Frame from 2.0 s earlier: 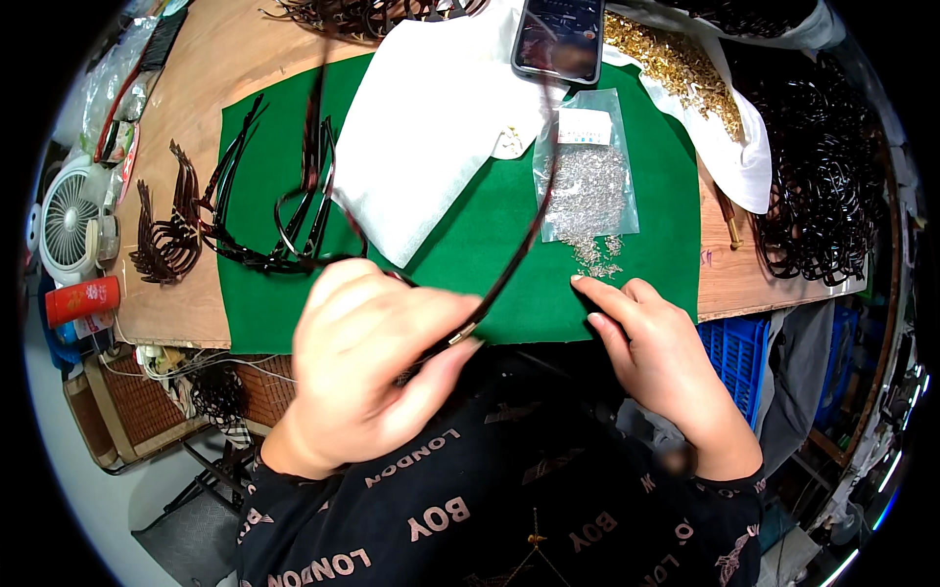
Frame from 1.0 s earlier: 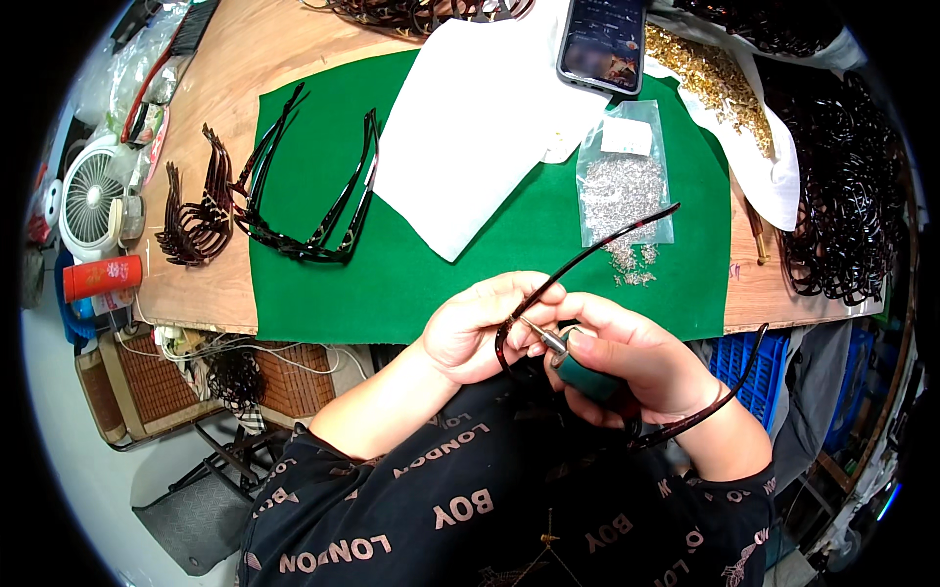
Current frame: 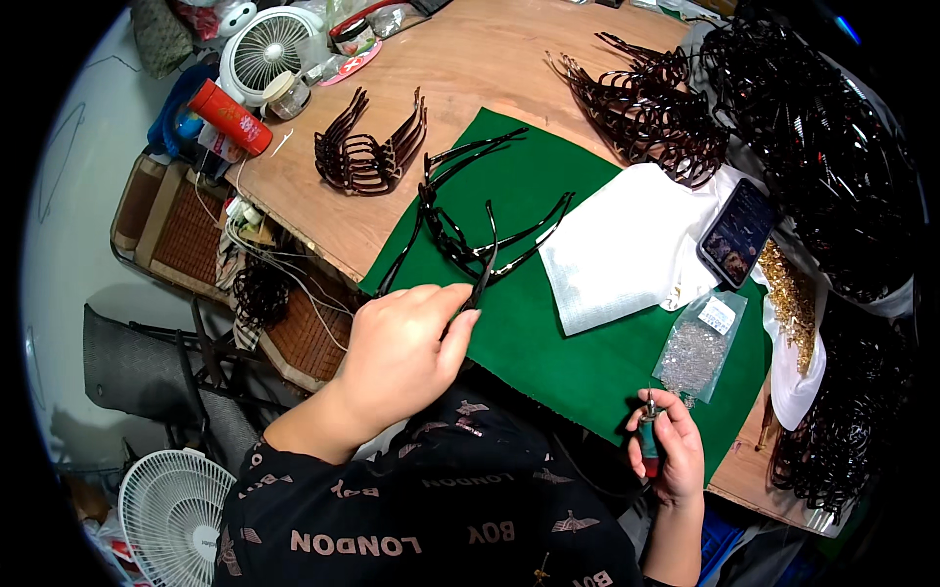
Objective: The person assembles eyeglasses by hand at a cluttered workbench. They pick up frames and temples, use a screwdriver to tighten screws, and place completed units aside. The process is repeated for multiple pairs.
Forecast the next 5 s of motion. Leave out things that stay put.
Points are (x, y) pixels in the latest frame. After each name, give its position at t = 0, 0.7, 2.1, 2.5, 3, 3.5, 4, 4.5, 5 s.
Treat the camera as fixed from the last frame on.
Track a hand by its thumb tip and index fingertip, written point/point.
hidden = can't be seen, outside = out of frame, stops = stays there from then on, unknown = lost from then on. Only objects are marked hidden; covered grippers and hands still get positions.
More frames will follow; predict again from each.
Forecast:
green and red electric screwdriver: (649, 439) (643, 434) hidden hidden (624, 466) (626, 461) (613, 464) (645, 457) (670, 451)
dark tortoiseshell eyeglasses: (436, 298) hidden (499, 223) stops
dark tortoiseshell eyeglasses: hidden hidden (444, 298) (598, 427) (587, 484) (595, 485) (567, 481) (495, 304) (526, 340)
bunch of tortoiseshell eyeglass frames: (654, 129) (647, 116) (618, 154) stops
left hand: (468, 317)/(466, 296) (703, 169)/(711, 108) (418, 201)/(460, 159) (516, 326)/(584, 275) (602, 378)/(645, 350) (602, 380)/(643, 345) (582, 374)/(621, 341) (489, 224)/(520, 194) (562, 405)/(576, 392)
right hand: (663, 412)/(645, 395) (653, 422)/(644, 397) (645, 455)/(657, 423) (650, 458)/(659, 429) (634, 430)/(607, 408) (640, 429)/(610, 408) (626, 428)/(599, 422) (649, 444)/(671, 431) (660, 447)/(678, 428)

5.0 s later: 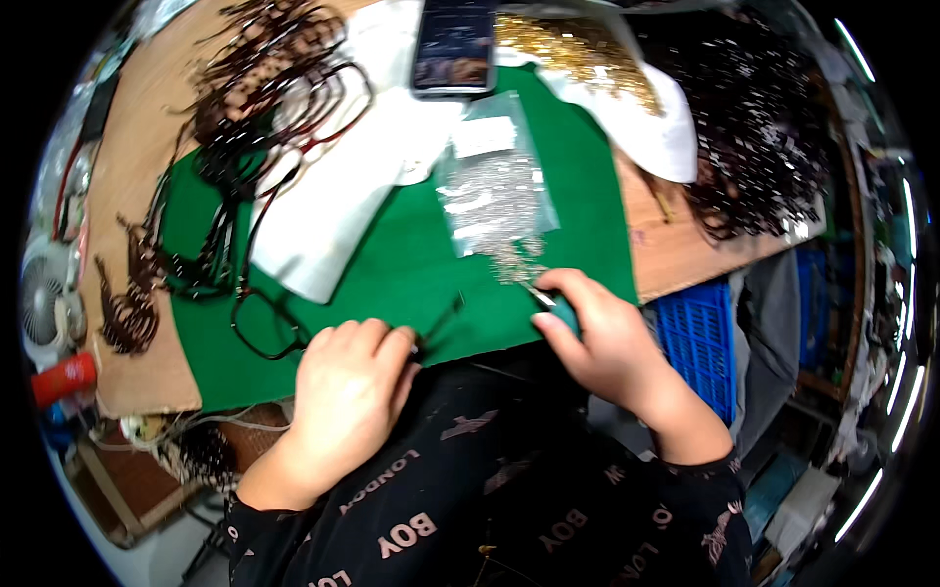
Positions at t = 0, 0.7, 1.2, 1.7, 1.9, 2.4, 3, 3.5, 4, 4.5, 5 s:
green and red electric screwdriver: (560, 311) (553, 314) (548, 316) (541, 323) (538, 325) (532, 331) (492, 390) (530, 304) (530, 312) (564, 307) (545, 310)
dark tortoiseshell eyeglasses: (316, 345) (313, 388) (364, 391) (450, 427) (473, 429) (474, 427) (480, 432) (296, 378) (172, 316) (178, 319) (185, 322)
dark tortoiseshell eyeglasses: (308, 139) (308, 139) (308, 139) (308, 139) (308, 139) (308, 139) (308, 139) (308, 139) (308, 139) (345, 424) (279, 379)
left hand: (407, 363)/(405, 343) (333, 477)/(305, 358) (253, 465)/(261, 418) (364, 323)/(426, 315) (391, 311)/(446, 309) (400, 307)/(452, 308) (413, 307)/(454, 303) (234, 407)/(211, 375) (223, 247)/(200, 219) (206, 356)/(222, 338) (197, 439)/(202, 400)
right hand: (545, 316)/(547, 283) (542, 321)/(523, 288) (553, 335)/(532, 294) (544, 333)/(521, 298) (548, 333)/(524, 299) (532, 344)/(505, 311) (461, 345)/(440, 350) (520, 268)/(495, 263) (523, 277)/(499, 269) (563, 317)/(557, 284) (544, 320)/(533, 283)

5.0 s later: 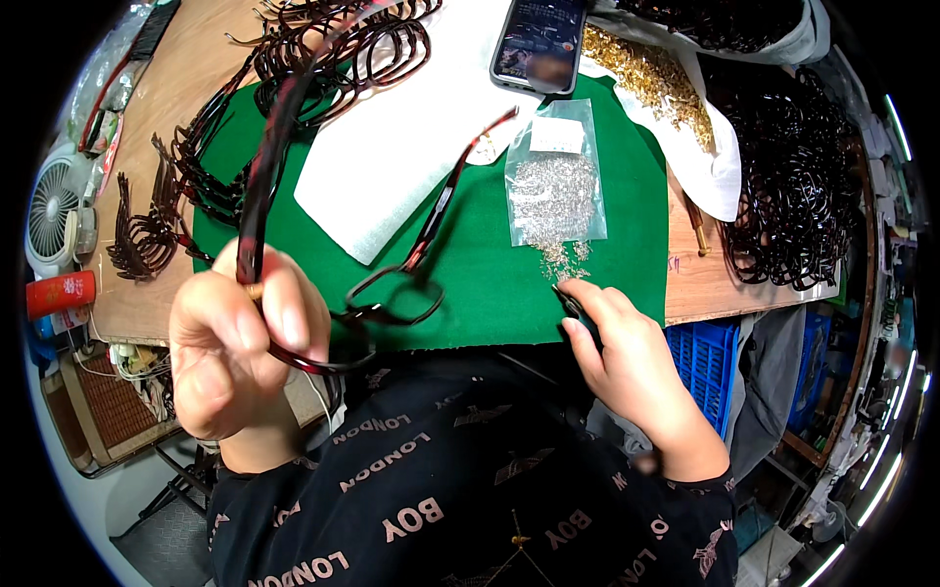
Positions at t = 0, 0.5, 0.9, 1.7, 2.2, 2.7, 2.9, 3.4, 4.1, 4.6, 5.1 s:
green and red electric screwdriver: (579, 314) (557, 349) (536, 381) (583, 320) (571, 319) (568, 315) (567, 314) (563, 310) (511, 380) (551, 315) (548, 317)
dark tortoiseshell eyeglasses: (352, 326) (477, 420) (502, 420) (399, 381) (343, 294) (351, 308) (416, 416) (489, 425) (493, 422) (284, 351) (220, 220)
left hand: (224, 380)/(242, 336) (427, 287)/(480, 268) (443, 300)/(480, 241) (287, 254)/(312, 199) (430, 331)/(426, 290) (398, 384)/(395, 361) (288, 430)/(309, 384) (419, 287)/(480, 281) (419, 291)/(482, 287) (262, 469)/(254, 255) (257, 226)/(247, 187)
right hand: (575, 324)/(572, 286) (574, 330)/(561, 292) (514, 340)/(476, 325) (570, 331)/(578, 301) (566, 327)/(563, 289) (562, 322)/(552, 287) (560, 322)/(549, 288) (545, 336)/(518, 301) (489, 332)/(460, 335) (555, 274)/(520, 266) (543, 278)/(516, 272)

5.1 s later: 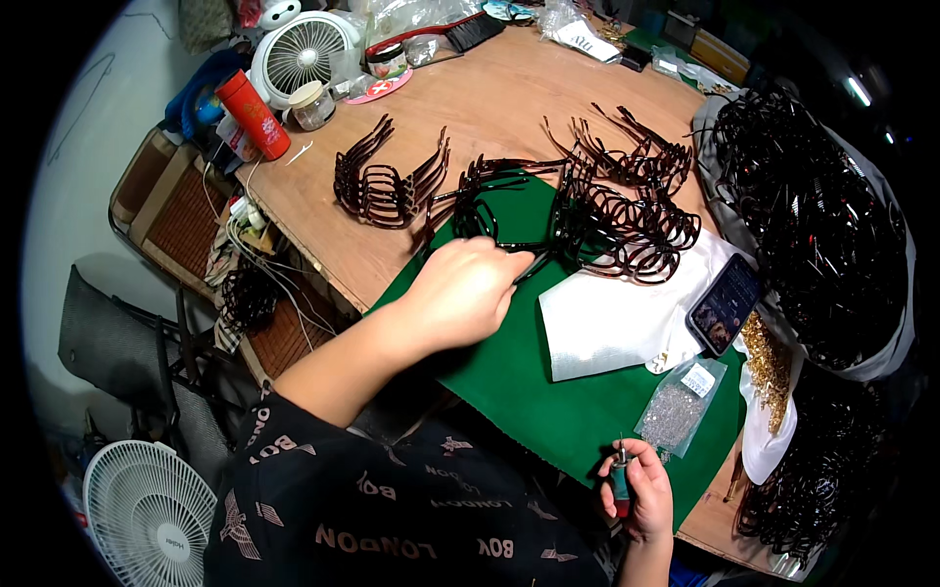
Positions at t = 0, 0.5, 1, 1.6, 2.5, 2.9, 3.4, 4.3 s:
green and red electric screwdriver: (620, 483) (618, 481) (620, 481) (636, 486) hidden hidden (597, 507) hidden
dark tortoiseshell eyeglasses: hidden hidden hidden (593, 247) (423, 385) (544, 519) (552, 528) (515, 385)
nested stack of dark eyeglasses: (488, 208) (483, 224) (403, 122) (403, 156) stops
left hand: (506, 291)/(521, 261) (459, 246)/(493, 234) (396, 141)/(410, 127) (600, 242)/(607, 239) (415, 331)/(426, 301) (578, 414)/(622, 412) (582, 431)/(622, 401) (525, 300)/(533, 272)
right hand: (636, 457)/(618, 444) (634, 458)/(616, 446) (637, 460)/(619, 444) (637, 491)/(637, 464) (624, 490)/(634, 460) (620, 496)/(632, 458) (604, 476)/(584, 459) (618, 491)/(631, 460)

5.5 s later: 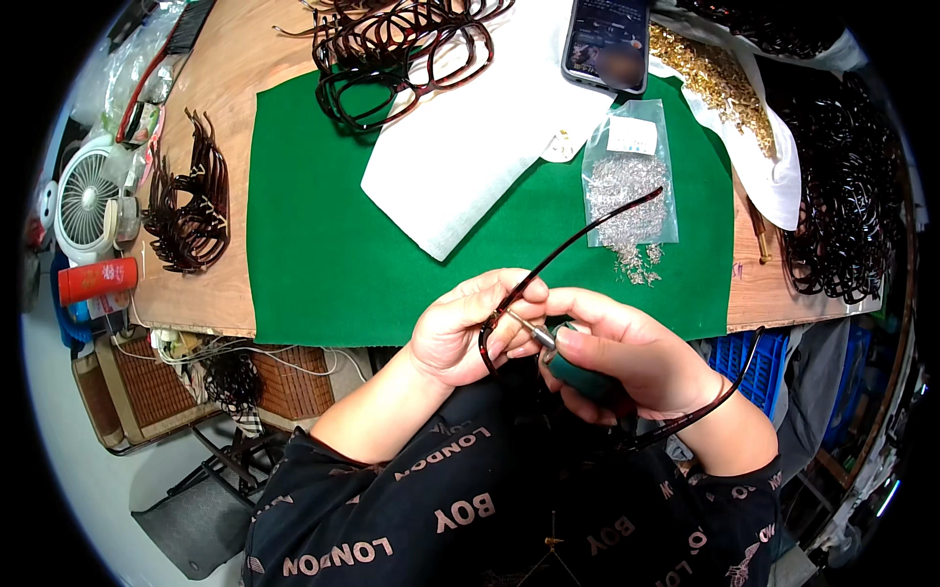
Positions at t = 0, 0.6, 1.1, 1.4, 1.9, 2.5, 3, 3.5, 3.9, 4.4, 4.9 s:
green and red electric screwdriver: (582, 376) (590, 396) (663, 328) (662, 325) (639, 307) (623, 347) (605, 388) (603, 374) (607, 368) (636, 339) (658, 314)
dark tortoiseshell eyeglasses: (555, 414) (564, 417) (278, 254) (277, 262) (277, 273) stops
dark tortoiseshell eyeglasses: (423, 85) (423, 85) (423, 85) (463, 142) (304, 336) (501, 409) (568, 424) (571, 418) (569, 424) (423, 292) (430, 353)
left hand: (487, 280)/(545, 289) (502, 356)/(546, 352) (335, 178)/(318, 136) (367, 152)/(373, 130) (235, 305)/(236, 234) (362, 294)/(418, 284) (515, 291)/(561, 294) (527, 300)/(563, 305) (503, 313)/(553, 308) (463, 286)/(452, 228) (288, 400)/(295, 360)
right hand: (557, 333)/(521, 321) (572, 373)/(533, 357) (643, 331)/(636, 291) (658, 330)/(665, 299) (633, 323)/(640, 284) (632, 339)/(622, 296) (590, 353)/(548, 325) (582, 342)/(545, 324) (596, 351)/(575, 320) (630, 334)/(626, 292) (634, 335)/(625, 294)

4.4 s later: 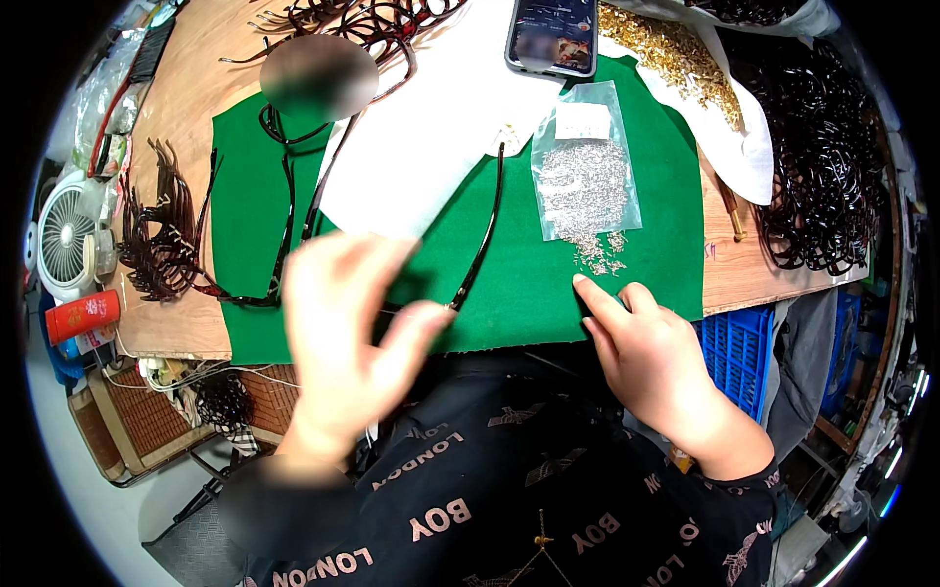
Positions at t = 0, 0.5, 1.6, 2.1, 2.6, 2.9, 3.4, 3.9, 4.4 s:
green and red electric screwdriver: (601, 333) (625, 304) (566, 383) (588, 310) (610, 331) (627, 306) (612, 336) (592, 371) (564, 380)
dark tortoiseshell eyeglasses: (374, 305) (360, 377) (540, 434) (209, 395) hidden hidden hidden (245, 297) (245, 297)
dark tortoiseshell eyeglasses: (339, 102) (339, 102) (339, 102) (339, 102) (317, 107) (376, 298) (345, 386) (532, 427) (537, 421)
left hand: (413, 296)/(394, 239) (239, 429)/(237, 392) (467, 310)/(526, 309) (245, 356)/(222, 337) (270, 137)/(256, 105) (242, 204)/(267, 192) (215, 448)/(197, 425) (468, 294)/(508, 235) (472, 308)/(503, 232)
right hand: (597, 328)/(589, 284) (601, 328)/(587, 287) (546, 335)/(509, 348) (585, 271)/(553, 261) (603, 332)/(587, 297) (621, 313)/(623, 277) (604, 315)/(589, 273) (573, 347)/(537, 313) (540, 333)/(511, 337)

